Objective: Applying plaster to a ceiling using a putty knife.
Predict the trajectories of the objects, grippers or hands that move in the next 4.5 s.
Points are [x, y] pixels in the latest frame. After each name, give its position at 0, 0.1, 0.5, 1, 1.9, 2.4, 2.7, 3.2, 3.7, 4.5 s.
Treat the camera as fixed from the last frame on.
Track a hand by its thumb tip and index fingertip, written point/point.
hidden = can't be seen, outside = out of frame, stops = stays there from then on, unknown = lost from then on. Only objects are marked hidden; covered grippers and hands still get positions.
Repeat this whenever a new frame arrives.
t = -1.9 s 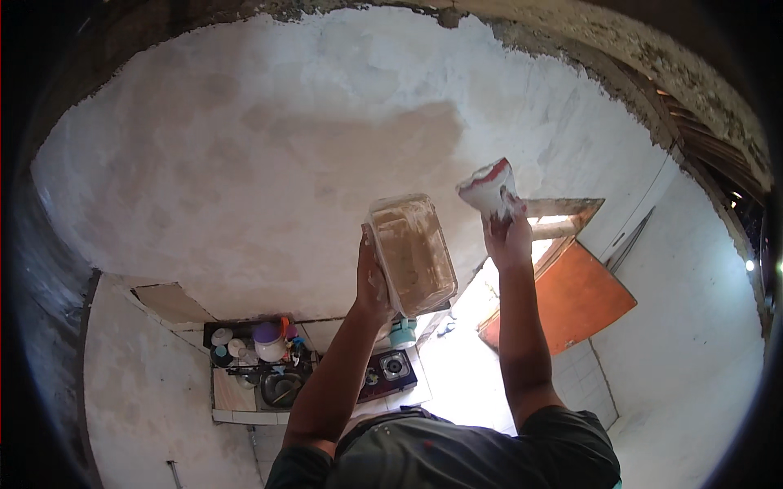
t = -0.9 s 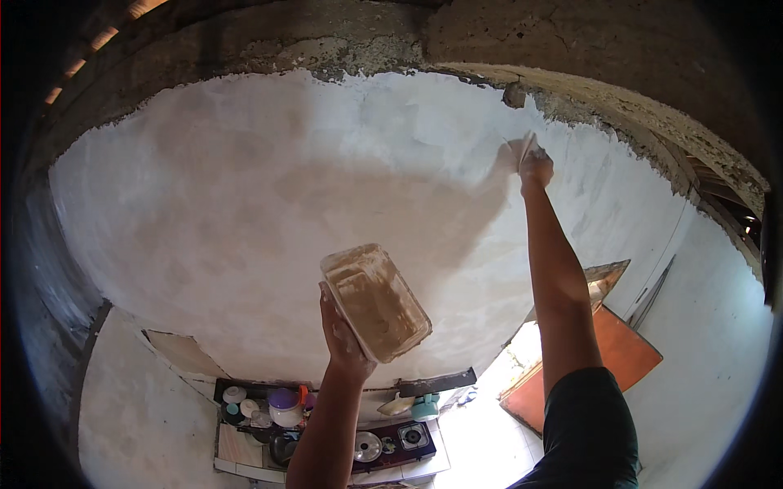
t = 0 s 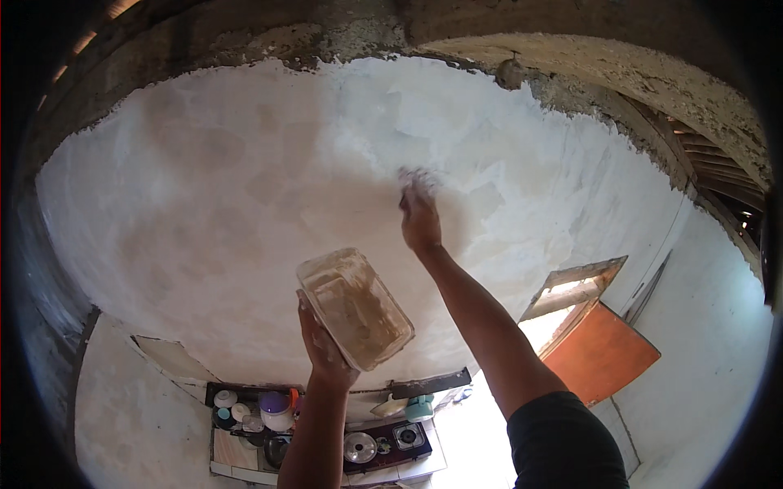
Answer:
clear plastic tub of plaster: [355, 308] [356, 304] [355, 309] [354, 311] [354, 311] [347, 317] [347, 320] [341, 313] [309, 324] [286, 345]
red putty knife: [418, 185] [412, 204] [524, 141] [523, 174] [428, 207] [505, 157] [459, 188] [419, 184] [510, 130] [467, 174]
left hand: [318, 312]/[327, 281] [329, 318]/[326, 281] [320, 330]/[316, 285] [319, 328]/[322, 286] [326, 330]/[321, 291] [348, 338]/[311, 297] [357, 338]/[317, 300] [365, 333]/[322, 302] [327, 348]/[274, 306] [320, 363]/[258, 335]
right hand: [416, 202]/[412, 180] [423, 219]/[413, 200] [510, 155]/[509, 149] [511, 188]/[514, 173] [434, 219]/[429, 200] [500, 172]/[502, 162] [467, 203]/[458, 187] [420, 201]/[414, 184] [505, 135]/[504, 137] [465, 183]/[472, 162]

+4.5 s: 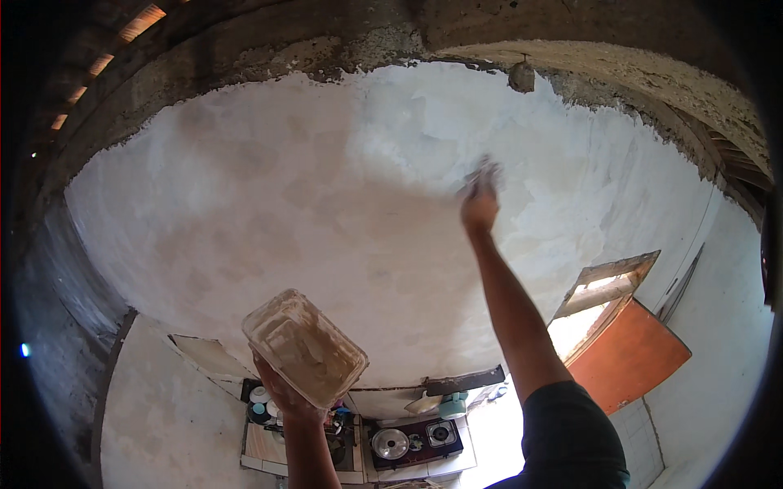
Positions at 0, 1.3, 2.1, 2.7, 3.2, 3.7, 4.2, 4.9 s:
clear plastic tub of plaster: [305, 347] [316, 429] [322, 439] [358, 440] [366, 445] [403, 454] [396, 443] [397, 423]
red putty knife: [483, 176] [384, 397] [371, 446] [383, 449] [388, 453] [406, 455] [426, 428] [430, 426]
left hand: [337, 363]/[278, 338] [266, 427]/[296, 399] [290, 466]/[300, 416] [325, 449]/[354, 419] [330, 449]/[358, 417] [367, 458]/[393, 426] [359, 426]/[400, 410] [370, 406]/[390, 398]
right hand: [482, 185]/[488, 164] [399, 417]/[393, 402] [392, 435]/[393, 433] [404, 443]/[401, 441] [405, 448]/[404, 443] [417, 446]/[417, 443] [452, 421]/[446, 415] [438, 441]/[438, 423]

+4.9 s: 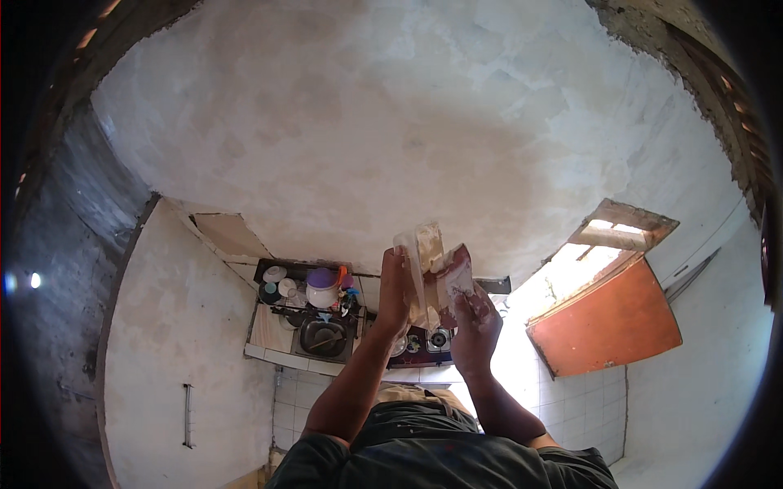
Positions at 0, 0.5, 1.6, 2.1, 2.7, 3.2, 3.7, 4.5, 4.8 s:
clear plastic tub of plaster: [421, 276] [425, 266] [428, 170] [389, 134] [383, 128] [340, 142] [338, 145] [357, 146] [359, 149]
red putty knife: [453, 282] [477, 254] [577, 28] [592, 29] [473, 10] [525, 3] outside outside [520, 25]
left hand: [398, 251]/[417, 250] [397, 245]/[418, 241] [386, 145]/[417, 141] [345, 117]/[372, 104] [325, 116]/[365, 104] [291, 138]/[311, 119] [286, 137]/[317, 120] [300, 132]/[334, 119] [304, 139]/[339, 124]
right hand: [459, 298]/[460, 282] [497, 271]/[494, 260] [567, 36]/[568, 29] [590, 33]/[590, 33] [485, 23]/[474, 6] [521, 19]/[518, 10] [531, 15]/[522, 0] [541, 11]/outside [525, 40]/[508, 19]

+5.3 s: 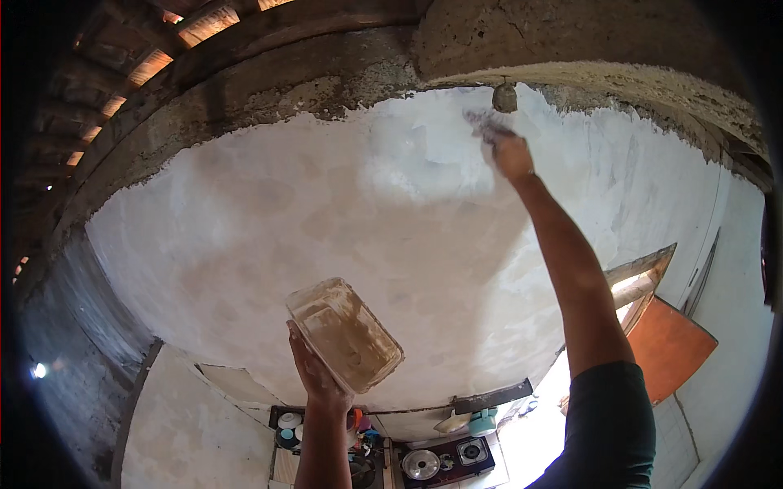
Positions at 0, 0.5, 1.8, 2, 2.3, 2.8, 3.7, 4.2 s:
red putty knife: [488, 125] [465, 102] [475, 140] [468, 101] [468, 117] [475, 104] [469, 104] [477, 130]
left hand: [296, 338]/[318, 311] [302, 353]/[308, 314] [314, 353]/[308, 315] [309, 356]/[308, 314] [314, 352]/[313, 314] [348, 346]/[317, 311] [351, 352]/[325, 319] [357, 349]/[319, 315]
right hand: [498, 150]/[485, 135] [486, 124]/[473, 111] [490, 165]/[468, 150] [487, 127]/[472, 114] [476, 142]/[464, 128] [499, 129]/[483, 116] [480, 127]/[471, 116] [494, 156]/[476, 143]

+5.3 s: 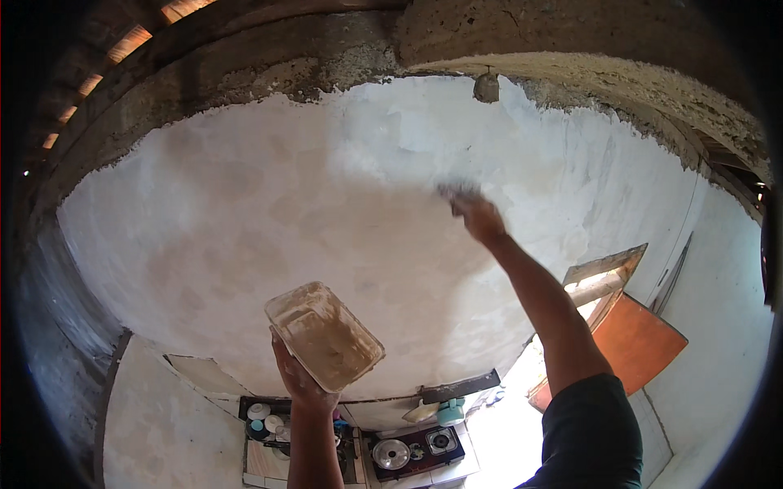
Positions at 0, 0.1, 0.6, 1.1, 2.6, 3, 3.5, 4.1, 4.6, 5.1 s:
clear plastic tub of plaster: [324, 336] [321, 338] [320, 340] [345, 363] [356, 402] [362, 402] [377, 412] [370, 405] [405, 426] [406, 423]
red putty knife: [459, 193] [459, 209] [427, 201] [503, 146] [414, 391] [404, 399] [419, 403] [441, 393] [444, 377] [418, 415]
left hand: [346, 352]/[298, 325] [344, 353]/[300, 328] [348, 355]/[298, 327] [310, 369]/[325, 335] [305, 404]/[335, 377] [324, 401]/[338, 379] [340, 403]/[355, 382] [328, 425]/[348, 392] [385, 438]/[375, 398] [361, 411]/[392, 391]
right hand: [468, 200]/[454, 189] [472, 216]/[456, 205] [438, 212]/[425, 200] [497, 163]/[500, 156] [424, 410]/[416, 401] [405, 411]/[401, 391] [422, 411]/[418, 404] [452, 405]/[453, 405] [452, 396]/[455, 389] [434, 419]/[433, 418]

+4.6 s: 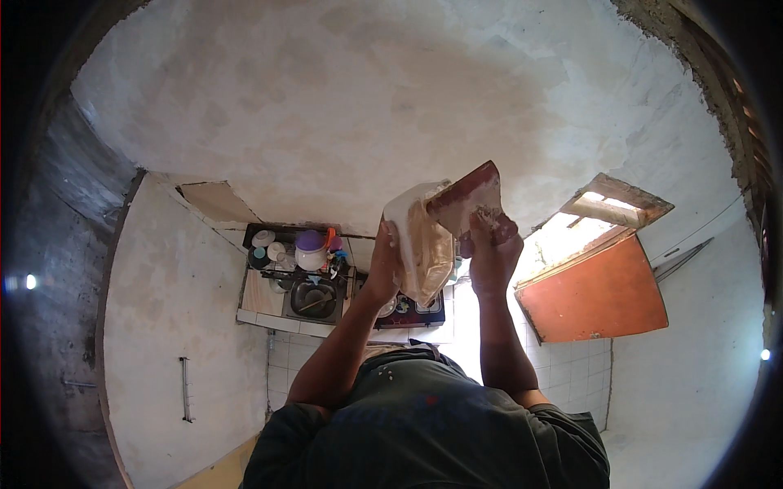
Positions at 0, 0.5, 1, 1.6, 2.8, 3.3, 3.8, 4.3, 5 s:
clear plastic tub of plaster: [418, 242] [420, 239] [425, 242] [409, 188] [350, 168] [365, 164] [356, 165] [346, 160] [401, 116]
red putty knife: [469, 200] [434, 233] [422, 239] [523, 115] [508, 67] [527, 54] [594, 23] [485, 82] [518, 61]
left hand: [397, 247]/[394, 208] [379, 214]/[413, 203] [388, 214]/[417, 205] [361, 160]/[410, 155] [294, 165]/[323, 143] [340, 169]/[340, 140] [301, 163]/[329, 140] [333, 165]/[328, 136] [376, 121]/[377, 95]
right hand: [472, 222]/[476, 219] [450, 241]/[448, 241] [434, 244]/[435, 237] [536, 128]/[531, 122] [512, 74]/[502, 55] [526, 67]/[524, 54] [587, 33]/[588, 19] [498, 96]/[488, 78] [531, 77]/[519, 59]

